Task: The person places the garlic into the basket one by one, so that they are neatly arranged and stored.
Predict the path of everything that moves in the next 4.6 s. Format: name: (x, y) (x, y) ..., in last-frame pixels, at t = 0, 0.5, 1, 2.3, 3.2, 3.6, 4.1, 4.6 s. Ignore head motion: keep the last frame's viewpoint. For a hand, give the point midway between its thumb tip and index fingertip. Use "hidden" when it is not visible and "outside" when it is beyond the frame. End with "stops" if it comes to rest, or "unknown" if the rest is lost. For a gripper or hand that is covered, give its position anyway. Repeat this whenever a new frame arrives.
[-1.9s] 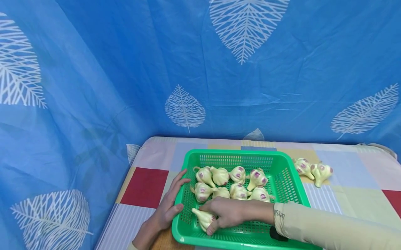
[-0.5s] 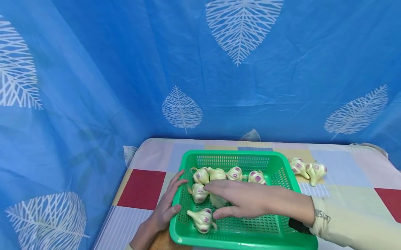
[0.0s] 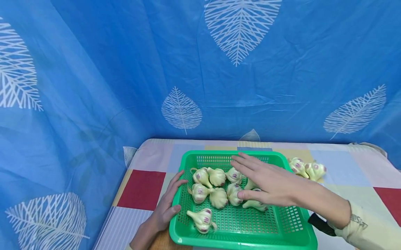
garlic bulb: (316, 172) (316, 172) (316, 172) (316, 172) (312, 169) (315, 168) (325, 166) (313, 162)
right hand: (237, 178) (279, 167) (322, 169) (325, 170) (314, 167) (318, 167) (327, 164) (316, 161)

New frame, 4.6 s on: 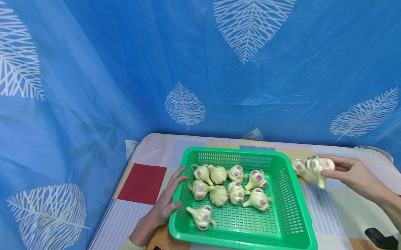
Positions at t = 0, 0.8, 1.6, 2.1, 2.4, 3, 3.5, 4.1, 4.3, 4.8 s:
garlic bulb: (320, 168) (272, 181) (231, 201) (223, 216) (222, 219) (219, 221) stops
right hand: (320, 164) (271, 178) (229, 200) (221, 218) (220, 223) (217, 226) (217, 224) (218, 219) (218, 209) (236, 187)

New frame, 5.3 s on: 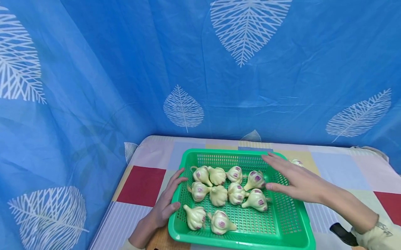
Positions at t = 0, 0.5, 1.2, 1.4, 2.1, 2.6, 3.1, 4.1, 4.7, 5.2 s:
garlic bulb: (296, 164) (296, 164) (296, 164) (296, 164) (297, 168) (295, 167) (296, 167) (303, 158) (279, 169) (260, 192)
right hand: (265, 171) (292, 167) (315, 174) (315, 175) (302, 167) (295, 166) (297, 166) (304, 156) (280, 167) (261, 189)

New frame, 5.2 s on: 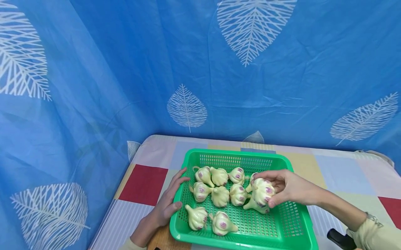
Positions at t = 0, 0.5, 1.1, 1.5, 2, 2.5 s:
garlic bulb: (263, 192) (247, 215) (244, 221) (240, 220) stops
right hand: (263, 190) (245, 214) (244, 226) (236, 225) (233, 222) (237, 221)

